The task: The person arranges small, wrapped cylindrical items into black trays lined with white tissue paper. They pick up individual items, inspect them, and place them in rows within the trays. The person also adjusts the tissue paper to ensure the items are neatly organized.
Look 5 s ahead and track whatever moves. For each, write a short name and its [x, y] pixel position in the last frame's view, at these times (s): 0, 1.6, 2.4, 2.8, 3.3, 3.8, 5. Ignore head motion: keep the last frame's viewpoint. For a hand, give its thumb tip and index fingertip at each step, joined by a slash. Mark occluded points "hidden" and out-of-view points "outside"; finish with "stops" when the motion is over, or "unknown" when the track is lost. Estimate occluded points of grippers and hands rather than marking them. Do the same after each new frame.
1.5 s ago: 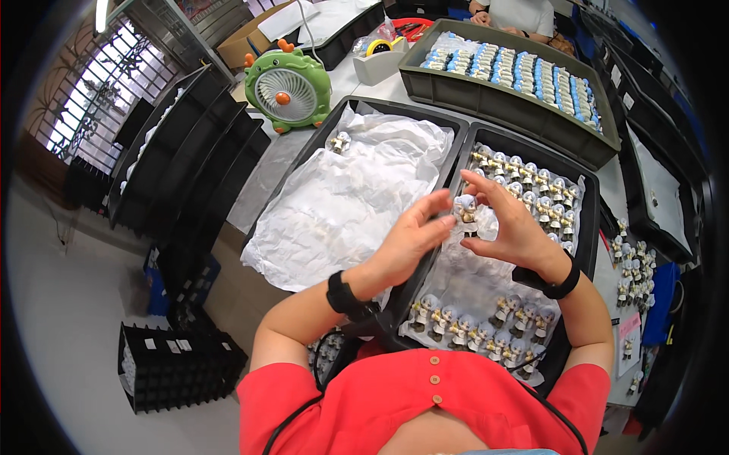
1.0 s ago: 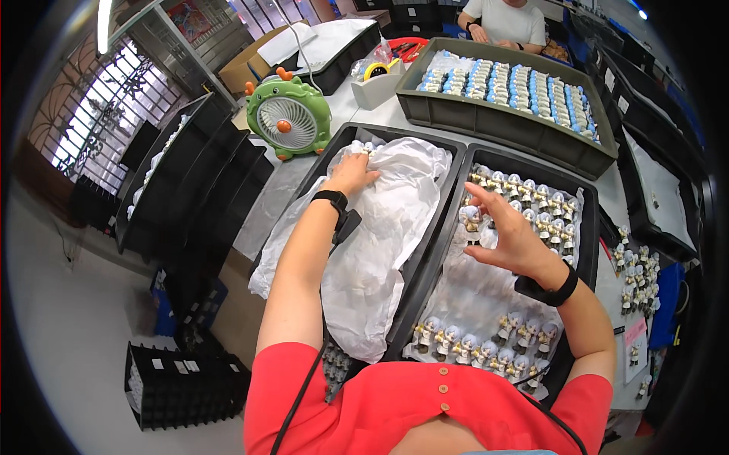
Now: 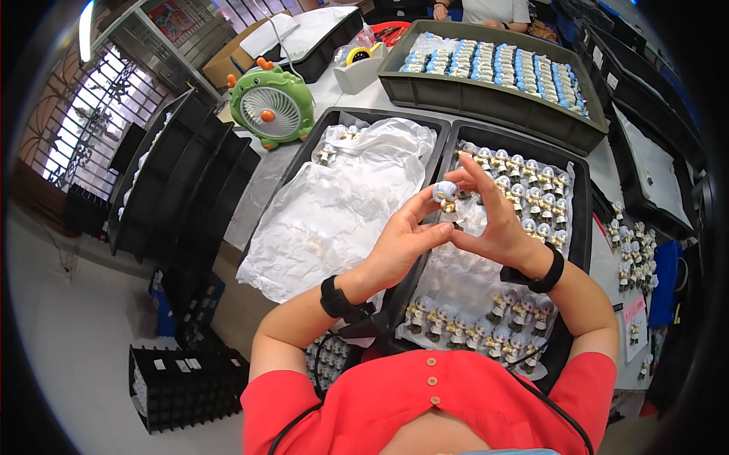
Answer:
white and gold figurine: [448, 202] [434, 215] [440, 212] [428, 203] [347, 147] hidden [340, 154]
white tissue paper sheet: [336, 214] [336, 214] [336, 214] [336, 214] [336, 214] [336, 214] [349, 231]
left hand: [451, 225]/[445, 186] [416, 200]/[450, 199] [438, 224]/[443, 187] [419, 201]/[435, 184] [355, 149]/[346, 138] [336, 156]/[333, 152] [352, 173]/[353, 170]
right hand: [449, 232]/[461, 156] [441, 245]/[446, 173] [444, 232]/[455, 166] [443, 235]/[440, 188] [459, 202]/[454, 185] [480, 174]/[478, 161] [483, 209]/[477, 176]

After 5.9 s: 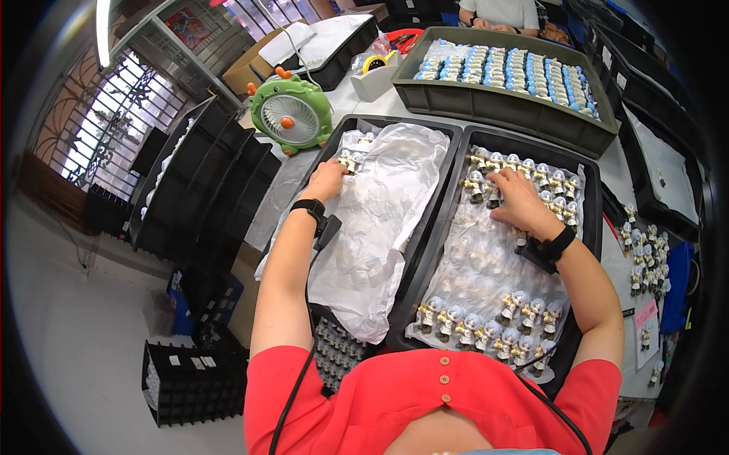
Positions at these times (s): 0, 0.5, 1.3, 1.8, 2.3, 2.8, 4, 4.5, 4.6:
white and gold figurine: [494, 193] [494, 192] [439, 202] [429, 199] [435, 205] [442, 213] [426, 199] [365, 155] [368, 154]
left hand: [334, 176]/[345, 173] [333, 170]/[343, 166] [450, 226]/[441, 184] [447, 225]/[437, 182] [436, 210]/[440, 190] [448, 221]/[459, 203] [429, 205]/[441, 183] [371, 162]/[364, 156] [372, 162]/[364, 157]
right hand: [496, 213]/[490, 177] [497, 207]/[487, 174] [462, 233]/[453, 168] [461, 234]/[457, 166] [455, 242]/[457, 170] [446, 252]/[448, 183] [455, 231]/[456, 216] [477, 184]/[479, 178] [481, 181]/[481, 175]

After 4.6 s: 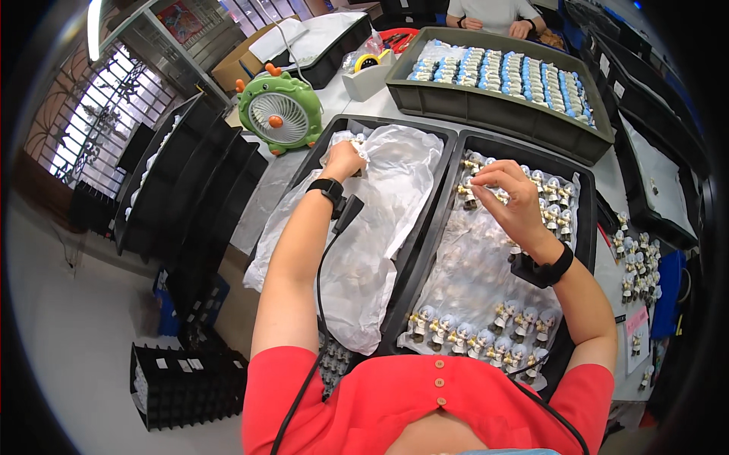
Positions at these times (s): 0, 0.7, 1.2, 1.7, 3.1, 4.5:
white tissue paper sheet: [355, 232] [355, 232] [355, 232] [355, 232] [355, 231] [345, 245]
left hand: [363, 164]/[355, 158] [362, 162]/[357, 154] [360, 167]/[353, 155] [361, 158]/[360, 150] [368, 155]/[375, 150] [343, 180]/[350, 184]
right hand: [478, 189]/[479, 183] [482, 185]/[484, 177] [472, 216]/[466, 183] stops

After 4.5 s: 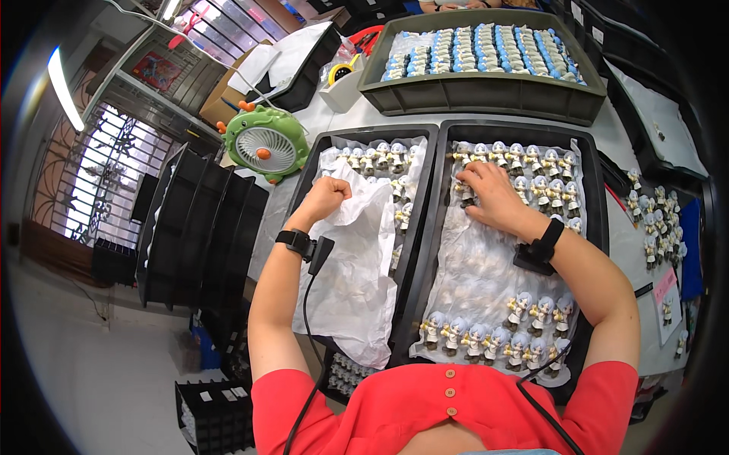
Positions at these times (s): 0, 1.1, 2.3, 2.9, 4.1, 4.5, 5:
white tissue paper sheet: [351, 262] [342, 266] [357, 265] [360, 267] stops
left hand: [338, 198]/[346, 200] [323, 191]/[317, 196] [346, 188]/[355, 171] [365, 200]/[376, 186] [377, 182]/[381, 181] [383, 186]/[383, 179] [375, 189]/[371, 173]

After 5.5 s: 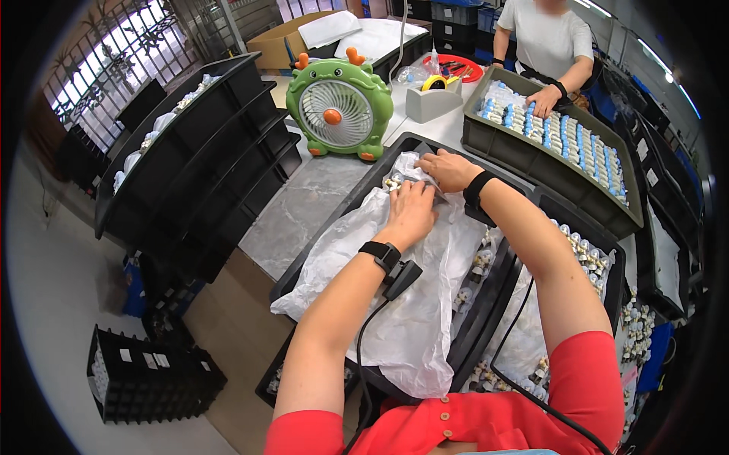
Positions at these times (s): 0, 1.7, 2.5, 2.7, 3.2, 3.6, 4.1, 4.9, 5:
white tissue paper sheet: [393, 290] [400, 299] [401, 301] [399, 303] [399, 299] [406, 292] [402, 277] [406, 288] [403, 288]
left hand: [433, 216]/[430, 191] [442, 214]/[433, 184] [444, 214]/[432, 183] [442, 209]/[419, 181] [445, 214]/[424, 187] [446, 214]/[424, 183] [435, 208]/[423, 186] [462, 224]/[458, 211] [462, 225]/[458, 210]
right hand: [435, 185]/[420, 166] [416, 162]/[407, 155] [421, 160]/[410, 150] [420, 156]/[413, 148] [418, 155]/[413, 149] [445, 175]/[451, 164] [490, 208]/[473, 198] [479, 213]/[475, 212] [482, 224]/[487, 226]

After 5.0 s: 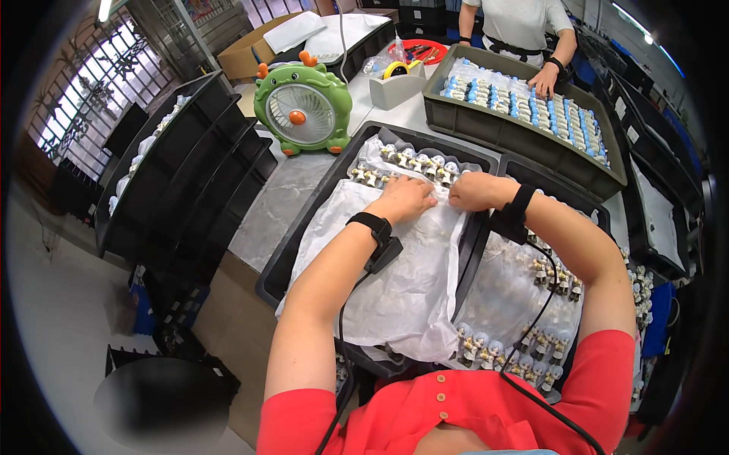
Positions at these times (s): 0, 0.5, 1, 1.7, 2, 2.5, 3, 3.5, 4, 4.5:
left hand: [433, 203]/[429, 189] [440, 210]/[435, 195] [445, 213]/[439, 200] [452, 214]/[443, 196] [452, 213]/[441, 198] [459, 208]/[456, 194] [463, 215]/[460, 199] [463, 215]/[468, 198] [416, 195]/[416, 178] [423, 204]/[417, 180]
right hand: [451, 200]/[458, 201] [451, 175]/[435, 168] [445, 179]/[434, 171] [447, 173]/[440, 168] [449, 171]/[435, 166] [473, 177]/[468, 172] [471, 170]/[462, 162] [466, 162]/[463, 149] [474, 179]/[469, 174] [476, 186]/[468, 183]

